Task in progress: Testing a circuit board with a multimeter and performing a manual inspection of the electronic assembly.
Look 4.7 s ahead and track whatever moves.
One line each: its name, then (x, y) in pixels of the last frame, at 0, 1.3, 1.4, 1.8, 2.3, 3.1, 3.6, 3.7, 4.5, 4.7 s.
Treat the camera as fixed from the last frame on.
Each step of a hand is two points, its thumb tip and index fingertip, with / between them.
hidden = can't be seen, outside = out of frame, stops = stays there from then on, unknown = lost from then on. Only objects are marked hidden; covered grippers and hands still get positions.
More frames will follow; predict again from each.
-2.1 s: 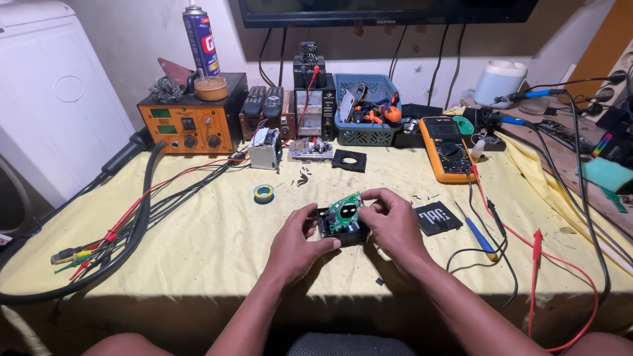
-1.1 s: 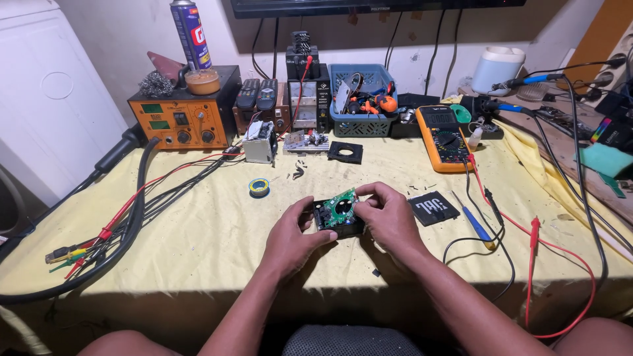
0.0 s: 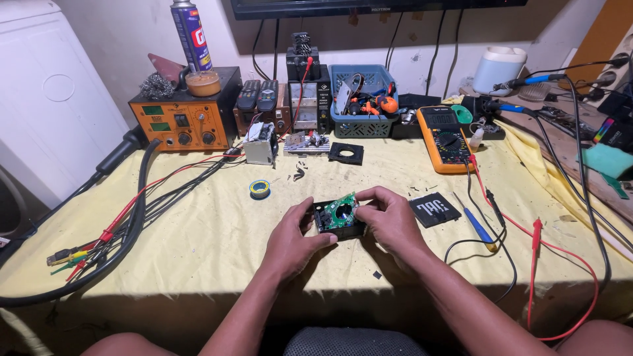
green circuit board with round hole: (340, 212) (355, 202) (356, 202) (357, 203) (351, 199) stops
black speaker housing: (339, 224) (339, 219) (339, 218) (341, 219) (346, 218) stops
left hand: (335, 242)/(309, 202) (341, 242)/(311, 200) (339, 241)/(311, 199) (334, 238)/(313, 196) (322, 229)/(317, 194) (346, 235)/(322, 193) (330, 231)/(326, 193) (328, 230)/(325, 192) (330, 231)/(332, 204) (330, 232)/(333, 205)
right hand: (355, 215)/(352, 198) (376, 211)/(372, 207) (377, 211)/(373, 207) (375, 196)/(368, 191) (364, 184)/(354, 180) (370, 192)/(364, 188) (362, 184)/(349, 180) (361, 186)/(349, 181) (366, 180)/(352, 178) (365, 180)/(352, 179)

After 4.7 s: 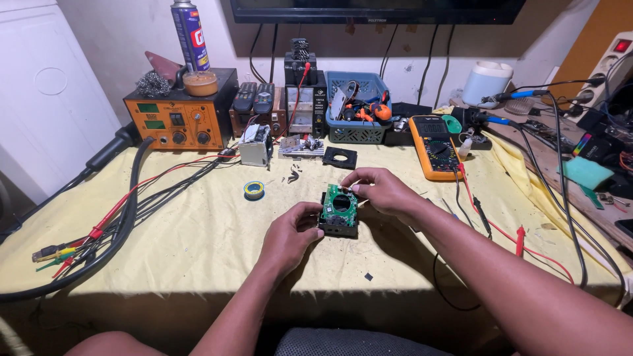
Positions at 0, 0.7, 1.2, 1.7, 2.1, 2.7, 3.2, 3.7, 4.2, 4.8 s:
left hand: (319, 235)/(324, 209) (320, 232)/(322, 207) (323, 215)/(325, 207) (322, 216)/(325, 210) (322, 216)/(326, 209) (322, 216)/(326, 209) (324, 216)/(325, 210) (338, 211)/(329, 211) (343, 205)/(333, 210) (335, 219)/(335, 213)
right hand: (355, 186)/(343, 184) (355, 189)/(342, 185) (353, 178)/(341, 182) (345, 140)/(335, 198) (353, 158)/(343, 192) (345, 165)/(336, 185) (330, 172)/(336, 183) (330, 178)/(338, 188) (337, 179)/(345, 187) (338, 182)/(342, 193)

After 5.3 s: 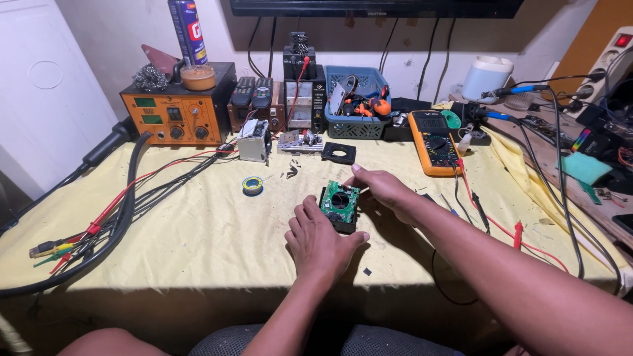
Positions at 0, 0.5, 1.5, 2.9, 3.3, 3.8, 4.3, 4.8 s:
green circuit board with round hole: (340, 201) (341, 213) (339, 214) (338, 216) (337, 216) (337, 214) (339, 209) (337, 208)
black speaker housing: (337, 215) (340, 225) stops
left hand: (364, 237)/(316, 202) (321, 243)/(313, 182) (338, 240)/(321, 196) (331, 239)/(319, 197) (329, 240)/(318, 197) (329, 237)/(317, 196) (343, 226)/(332, 216) (339, 223)/(324, 216)
right hand: (352, 165)/(350, 183) (367, 195)/(361, 216) (340, 227)/(355, 200) (342, 228)/(350, 206) (342, 228)/(346, 207) (343, 222)/(350, 199) (337, 201)/(347, 186) (337, 223)/(338, 219)

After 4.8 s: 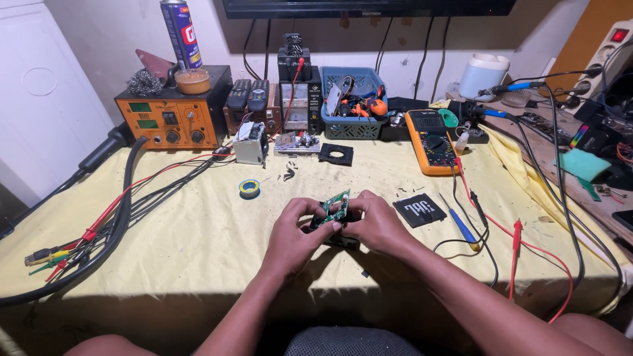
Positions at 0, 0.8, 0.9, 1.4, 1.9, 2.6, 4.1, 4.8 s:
green circuit board with round hole: (335, 209) (335, 212) (336, 214) (337, 219) (343, 220) (345, 221) (334, 218) (333, 217)
left hand: (337, 224)/(322, 218) (338, 227)/(324, 216) (339, 229)/(324, 212) (342, 238)/(313, 194) (335, 212)/(333, 209) (337, 213)/(336, 215) (312, 224)/(313, 218) (315, 223)/(315, 218)
right hand: (335, 224)/(336, 219) (346, 218)/(336, 214) (359, 212)/(350, 201) (349, 209)/(350, 209) (349, 210)/(352, 205) (348, 210)/(350, 206) (336, 232)/(348, 205) (334, 229)/(346, 203)

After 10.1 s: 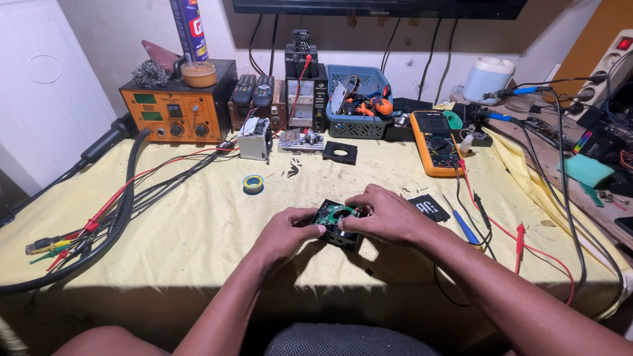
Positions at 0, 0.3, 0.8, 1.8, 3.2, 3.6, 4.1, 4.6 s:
left hand: (324, 231)/(318, 212) (325, 231)/(316, 211) (325, 229)/(317, 210) (324, 229)/(318, 210) (326, 231)/(321, 212) (326, 230)/(321, 212) (308, 208)/(306, 192) (318, 215)/(309, 207)
right hand: (341, 222)/(348, 204) (341, 223)/(350, 207) (342, 222)/(352, 204) (332, 223)/(351, 204) (336, 233)/(346, 207) (335, 240)/(351, 202) (331, 241)/(350, 211) (342, 228)/(337, 213)

